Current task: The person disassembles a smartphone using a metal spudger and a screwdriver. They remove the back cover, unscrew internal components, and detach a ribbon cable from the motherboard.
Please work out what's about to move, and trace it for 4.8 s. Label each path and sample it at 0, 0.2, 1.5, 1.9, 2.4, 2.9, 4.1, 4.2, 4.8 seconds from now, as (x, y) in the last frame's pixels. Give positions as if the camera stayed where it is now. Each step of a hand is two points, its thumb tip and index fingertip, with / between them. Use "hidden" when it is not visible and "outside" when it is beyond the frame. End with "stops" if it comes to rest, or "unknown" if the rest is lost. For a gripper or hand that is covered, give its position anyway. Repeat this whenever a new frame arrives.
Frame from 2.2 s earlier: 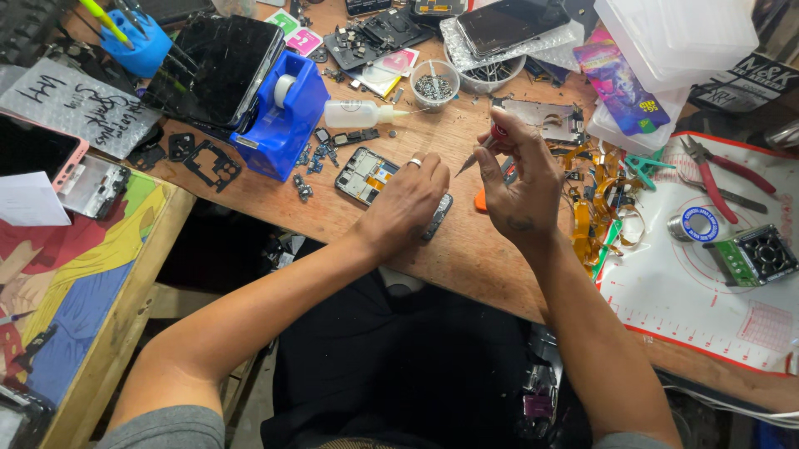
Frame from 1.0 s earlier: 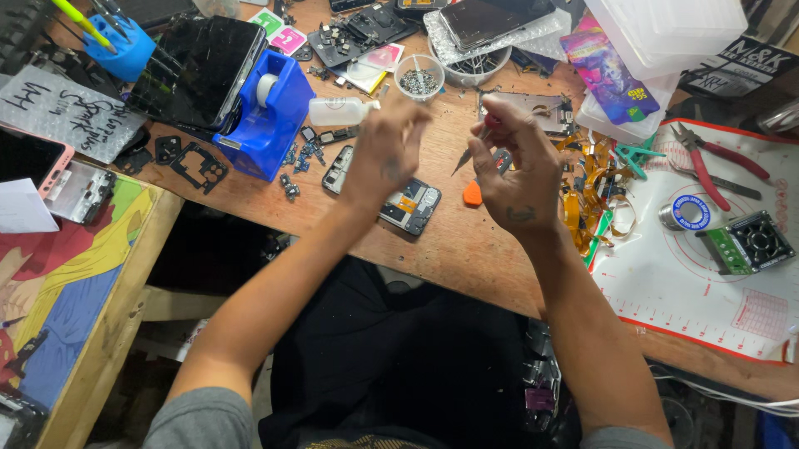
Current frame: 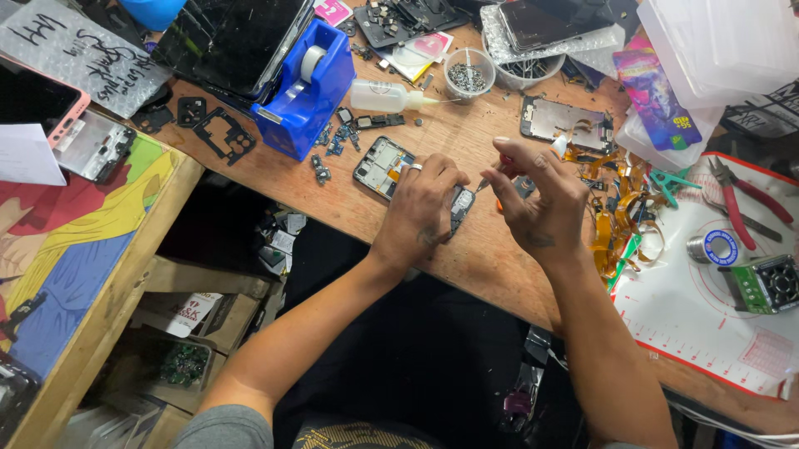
red-handled precision screwdriver: (496, 172) (492, 172) (496, 169) (496, 165) (496, 165) (499, 167) (540, 151) (546, 148) (516, 162)
left hand: (452, 191)/(465, 179) (454, 190)/(466, 180) (454, 191)/(466, 183) (456, 191)/(465, 184) (466, 199)/(466, 187) (465, 198)/(467, 188) (483, 97)/(465, 102) (482, 53)/(464, 69) (466, 225)/(472, 184)
right hand: (487, 171)/(502, 138) (489, 177)/(495, 143) (488, 172)/(503, 138) (485, 176)/(506, 133) (489, 172)/(505, 128) (498, 166)/(511, 126) (538, 146)/(565, 110) (542, 145)/(569, 110) (513, 162)/(529, 125)

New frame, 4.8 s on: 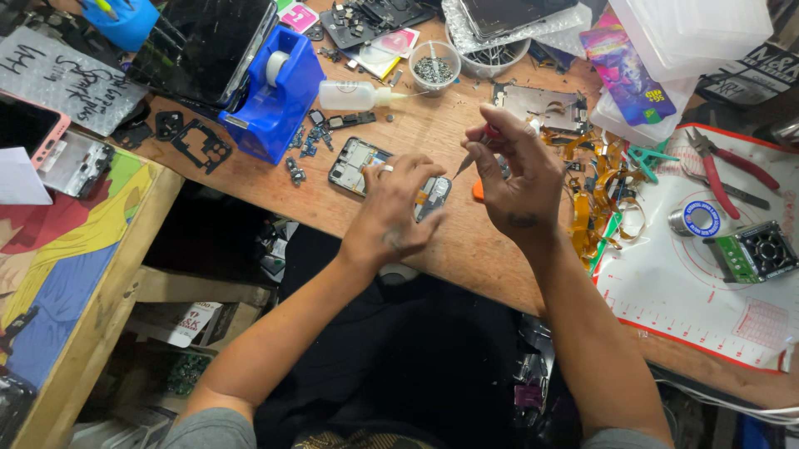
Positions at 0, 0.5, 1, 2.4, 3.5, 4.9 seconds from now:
red-handled precision screwdriver: (478, 147) (457, 158) (454, 156) (448, 160) (444, 165) (464, 156)
left hand: (440, 214)/(442, 174) (443, 224)/(432, 160) (444, 225)/(433, 160) (451, 221)/(432, 164) (444, 214)/(432, 169) (433, 188)/(424, 183)
right hand: (475, 147)/(486, 109) (451, 161)/(457, 129) (449, 155)/(462, 122) (447, 162)/(451, 128) (440, 169)/(441, 133) (460, 162)/(475, 123)

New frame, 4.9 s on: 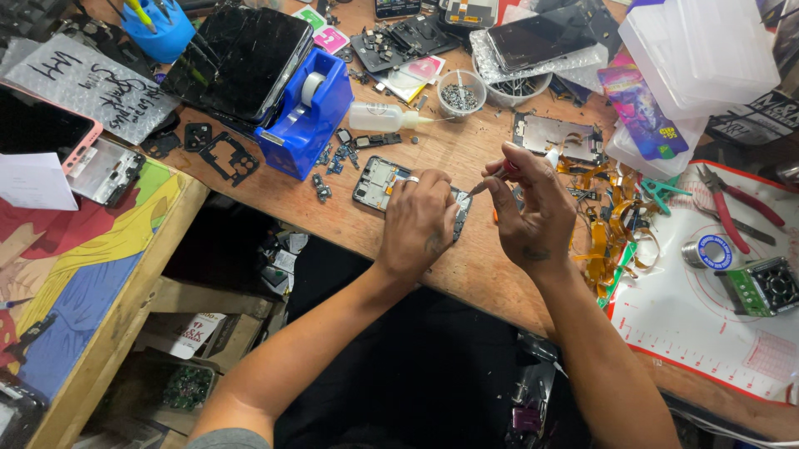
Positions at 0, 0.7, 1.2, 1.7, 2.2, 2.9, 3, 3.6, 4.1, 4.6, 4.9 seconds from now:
red-handled precision screwdriver: (494, 178) (495, 176) (496, 177) (502, 173) (513, 168) (489, 181) (488, 182) (488, 185) (479, 187) (480, 185) (483, 182)
left hand: (458, 206)/(449, 202) (457, 213)/(452, 199) (456, 208)/(456, 205) (440, 201)/(450, 189) (463, 72)/(466, 74) (451, 205)/(466, 196) (449, 210)/(463, 196) (447, 207)/(461, 195) stops
right hand: (489, 183)/(508, 147) (490, 181)/(506, 145) (489, 181)/(507, 145) (496, 176)/(517, 141) (507, 171)/(529, 135) (485, 181)/(498, 146) (484, 182)/(497, 147) (484, 178)/(497, 148) (475, 192)/(479, 164) (474, 193)/(479, 167) (482, 188)/(487, 157)

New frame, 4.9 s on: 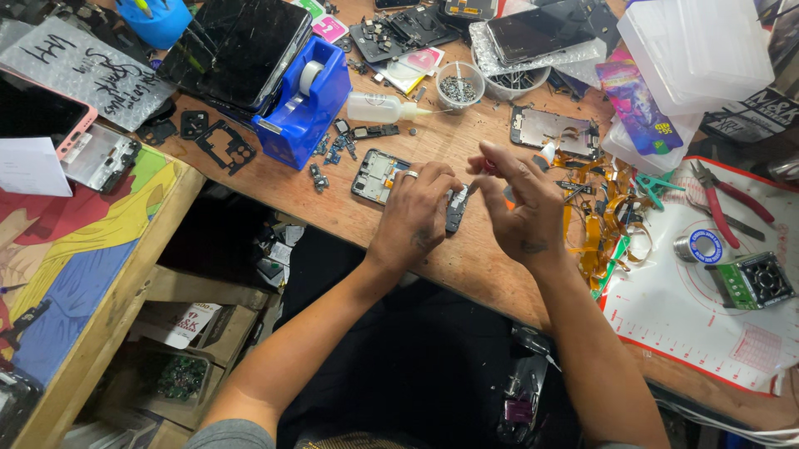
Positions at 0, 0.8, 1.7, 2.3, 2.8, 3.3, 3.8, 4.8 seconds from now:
red-handled precision screwdriver: (482, 176) (483, 172) (492, 171) (499, 171) (508, 166) (507, 165) stops
left hand: (445, 197)/(459, 186) (444, 197)/(459, 188) (461, 205)/(462, 194) (460, 186)/(452, 191) (466, 90)/(456, 89) (450, 136)/(454, 131) (383, 37)/outside (398, 37)/outside
right hand: (481, 182)/(486, 150) (479, 181)/(485, 146) (490, 172)/(505, 138) (499, 167)/(517, 135) (503, 164)/(521, 133) (502, 165)/(518, 133) (499, 166)/(514, 135) (495, 166)/(510, 138)

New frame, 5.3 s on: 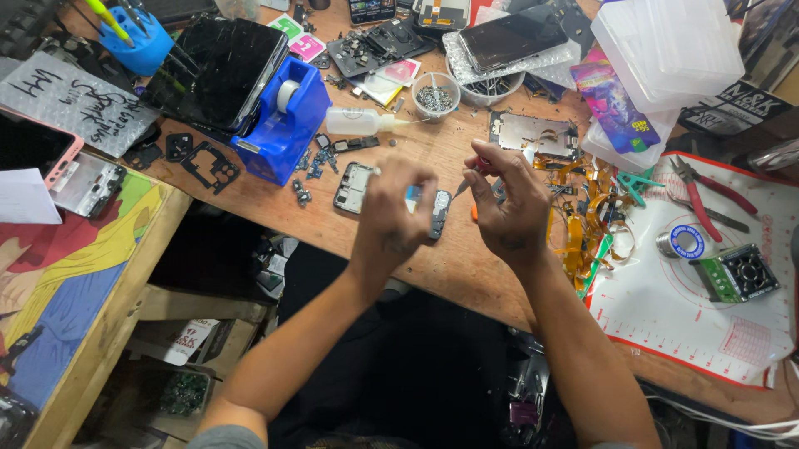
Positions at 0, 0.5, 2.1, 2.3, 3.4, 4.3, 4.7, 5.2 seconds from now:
left hand: (431, 182)/(429, 176) (449, 237)/(436, 191) unknown
right hand: (469, 173)/(479, 144) (463, 179)/(473, 147) (466, 182)/(477, 150) (465, 182)/(476, 150) (466, 183)/(477, 152) (471, 182)/(485, 149) (464, 193)/(476, 161) (467, 189)/(478, 159)

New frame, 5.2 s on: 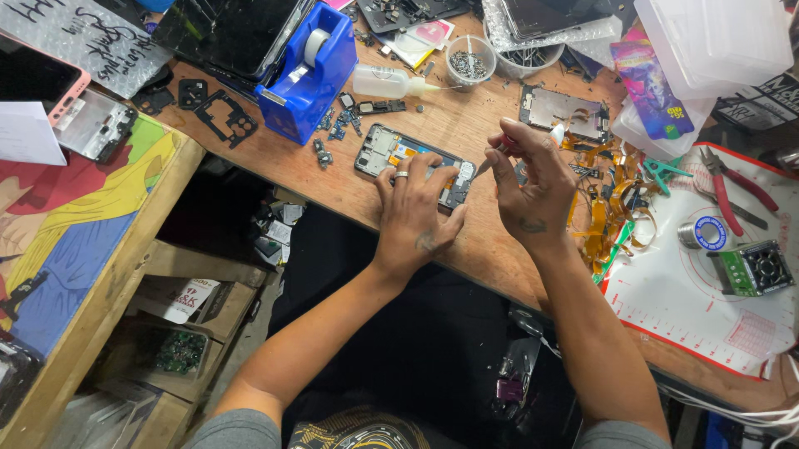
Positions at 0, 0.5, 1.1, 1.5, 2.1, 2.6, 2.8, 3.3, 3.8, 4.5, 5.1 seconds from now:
red-handled precision screwdriver: (494, 155) (494, 154) (486, 160) (487, 162) (467, 168) (481, 158) (478, 165) (482, 158) (478, 164) (480, 153) (496, 147)
right hand: (490, 155)/(505, 123) (490, 155)/(506, 124) (480, 161)/(496, 130) (474, 160)/(497, 130) (464, 172)/(469, 140) (477, 163)/(483, 133) (471, 167)/(480, 140) (480, 163)/(484, 133) (471, 169)/(484, 138) (470, 168)/(487, 121) (490, 157)/(511, 113)

